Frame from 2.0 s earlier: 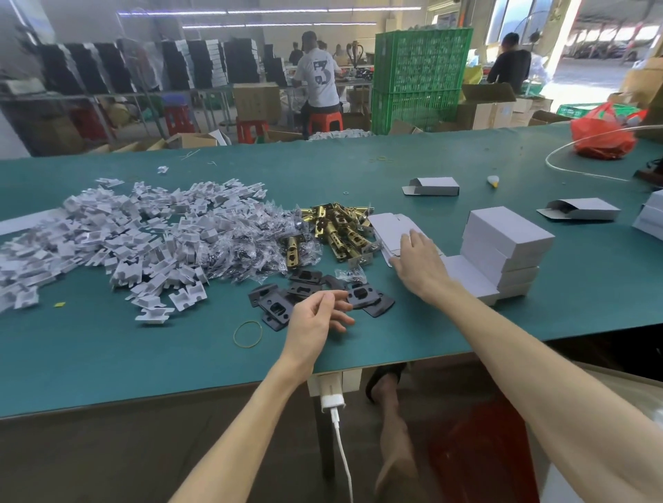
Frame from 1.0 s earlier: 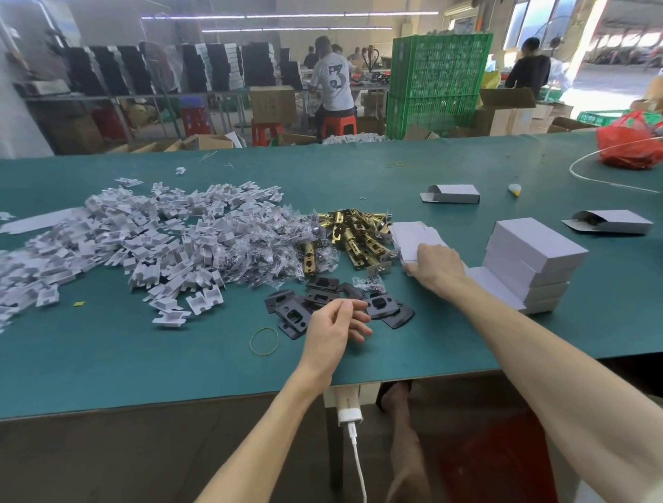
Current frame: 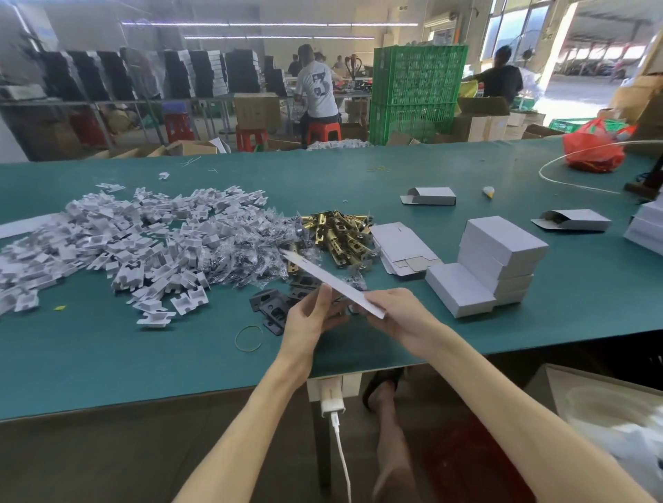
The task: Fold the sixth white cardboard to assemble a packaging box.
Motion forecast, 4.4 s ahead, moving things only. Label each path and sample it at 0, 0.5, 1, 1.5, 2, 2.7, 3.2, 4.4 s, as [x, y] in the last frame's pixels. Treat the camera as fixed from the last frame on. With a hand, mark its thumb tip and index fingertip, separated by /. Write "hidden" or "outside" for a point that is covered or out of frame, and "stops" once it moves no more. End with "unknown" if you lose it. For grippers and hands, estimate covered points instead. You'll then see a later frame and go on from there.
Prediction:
white cardboard box: [334, 283] [334, 292] [334, 298] [340, 295] [337, 297] [336, 286] stops
left hand: [332, 282]/[337, 288] [323, 288]/[319, 287] [306, 285]/[323, 289] [322, 280]/[343, 285] [341, 294]/[348, 291] [347, 298]/[353, 275] [353, 308]/[355, 274] [349, 309]/[356, 273]
right hand: [364, 297]/[352, 303] [376, 286]/[353, 317] [357, 319]/[353, 297] [367, 319]/[356, 294] [363, 316]/[351, 301] [372, 311]/[359, 293] [369, 306]/[360, 295] [366, 311]/[361, 298]

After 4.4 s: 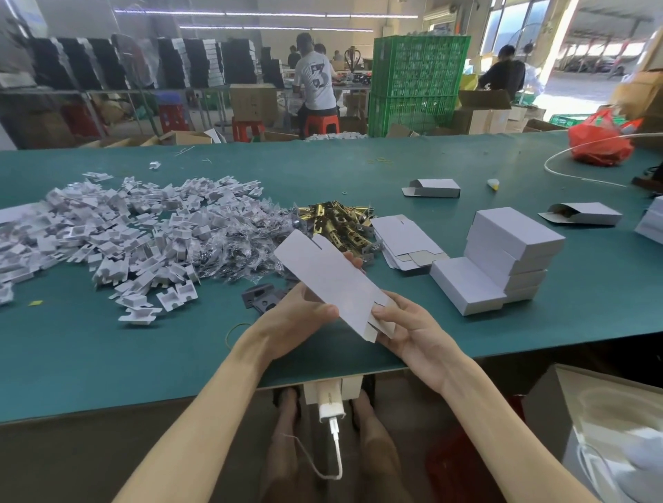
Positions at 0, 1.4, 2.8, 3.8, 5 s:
white cardboard box: [335, 284] [342, 296] [357, 308] [364, 322] [362, 278]
left hand: [352, 306]/[358, 267] [327, 268]/[346, 279] [341, 284]/[346, 269] [343, 280]/[347, 282] [312, 275]/[320, 270]
right hand: [370, 308]/[363, 294] [367, 299]/[356, 307] [364, 282]/[366, 262] [368, 281]/[370, 275] [403, 263]/[380, 268]

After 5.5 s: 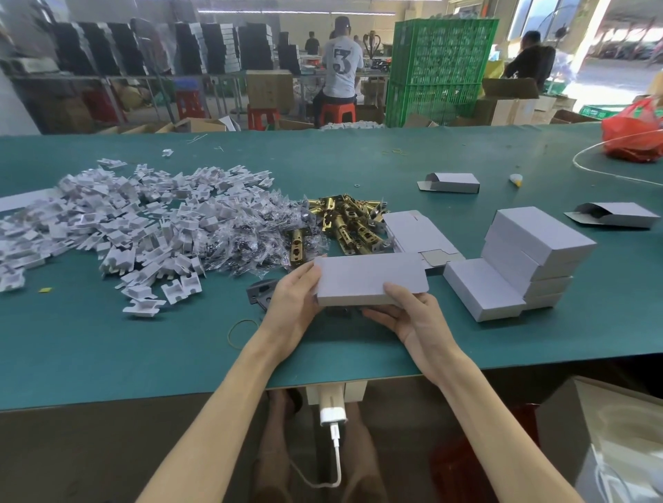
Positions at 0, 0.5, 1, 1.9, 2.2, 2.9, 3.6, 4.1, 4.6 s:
left hand: [318, 267]/[333, 262] [317, 268]/[335, 258] [310, 264]/[327, 257] [319, 271]/[332, 260] [310, 267]/[326, 260] [312, 268]/[323, 255] [307, 262]/[323, 257] [313, 266]/[319, 249] [319, 266]/[328, 249]
right hand: [384, 284]/[377, 276] [380, 290]/[375, 277] [375, 291]/[369, 280] [375, 294]/[369, 283] [375, 294]/[369, 281] [374, 291]/[370, 278] [372, 295]/[366, 281] [374, 292]/[370, 279] [373, 289]/[375, 276]

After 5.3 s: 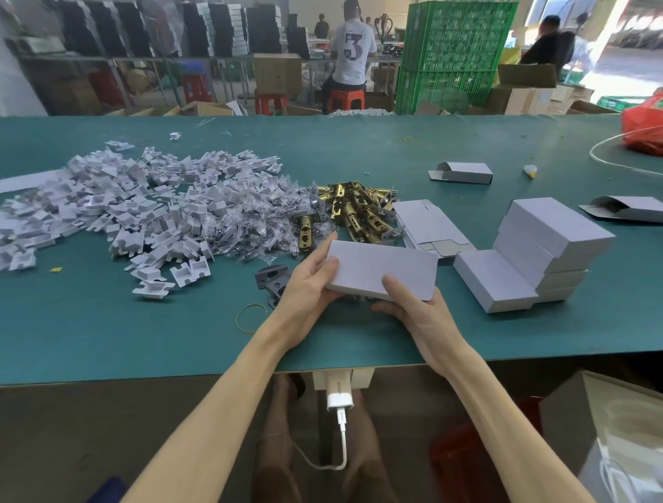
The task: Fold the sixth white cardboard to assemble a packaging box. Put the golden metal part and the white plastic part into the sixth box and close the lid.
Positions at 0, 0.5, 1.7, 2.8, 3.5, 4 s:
white cardboard box: [381, 271] [376, 283] [348, 259] [323, 237] [364, 271] [362, 277]
golden metal latch: hidden hidden hidden hidden [383, 200] [365, 214]
left hand: [337, 258]/[337, 235] [347, 265]/[364, 262] [337, 251]/[351, 253] [323, 243]/[333, 238] [363, 278]/[368, 261] [361, 276]/[362, 256]
right hand: [385, 274]/[381, 264] [370, 295]/[381, 249] [383, 273]/[371, 276] [360, 222]/[364, 218] [394, 181]/[390, 188] [377, 175]/[369, 171]

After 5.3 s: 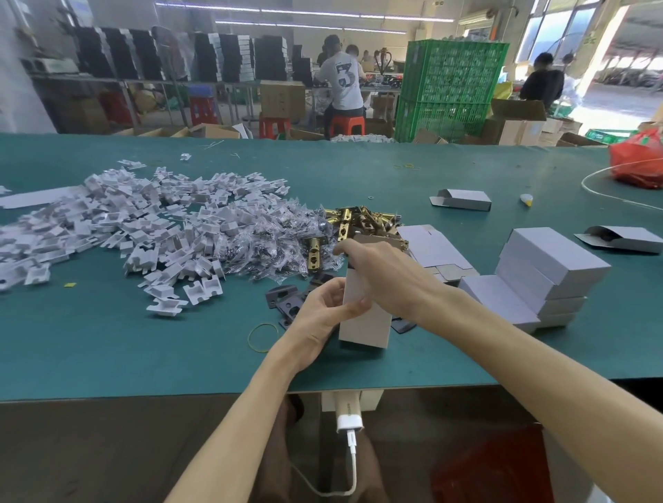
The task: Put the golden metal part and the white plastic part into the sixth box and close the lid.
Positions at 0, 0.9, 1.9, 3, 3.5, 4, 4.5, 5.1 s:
white cardboard box: [366, 306] [339, 278] [348, 270] [347, 269] [350, 279] [354, 287] [357, 283] [361, 294]
white plastic clip: [210, 286] [210, 286] [210, 286] [210, 286] [210, 286] [284, 234] hidden hidden
left hand: [370, 301]/[366, 286] [323, 265]/[347, 276] [349, 302]/[351, 303] [355, 297]/[352, 296] unknown
right hand: [365, 281]/[341, 248] [363, 238]/[350, 217] [270, 276]/[269, 263] [279, 270]/[276, 269] [212, 298]/[217, 287] [284, 217]/[287, 221] [360, 240]/[353, 242] [295, 236]/[295, 237]

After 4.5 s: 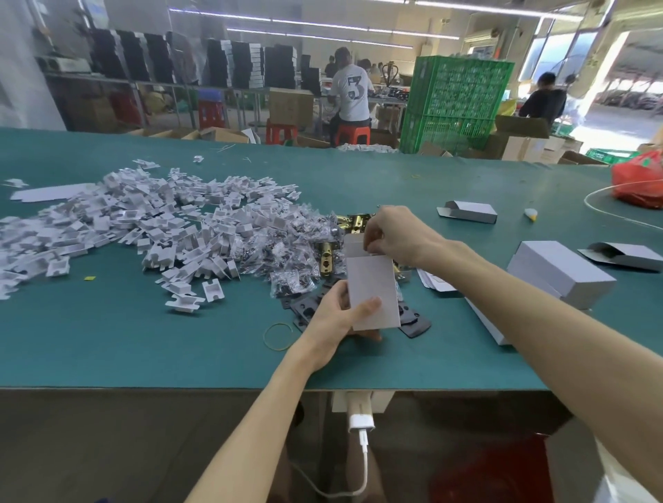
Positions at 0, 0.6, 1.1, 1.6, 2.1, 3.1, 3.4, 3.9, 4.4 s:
black plastic plate: hidden hidden hidden hidden hidden hidden [308, 312] [311, 258] [370, 233]
left hand: [382, 298]/[369, 285] [381, 302]/[368, 289] [350, 325]/[355, 314] [375, 306]/[370, 301] [378, 307]/[368, 311] [350, 321]/[351, 308] [368, 325]/[369, 313] [381, 300]/[369, 290] [379, 301]/[369, 288]
right hand: [375, 246]/[369, 248] [315, 240]/[314, 240] [287, 278]/[287, 276] [291, 264]/[292, 250] [289, 271]/[292, 263] [298, 324]/[313, 297] [298, 307]/[309, 292] [313, 242]/[319, 238] [373, 228]/[377, 219]

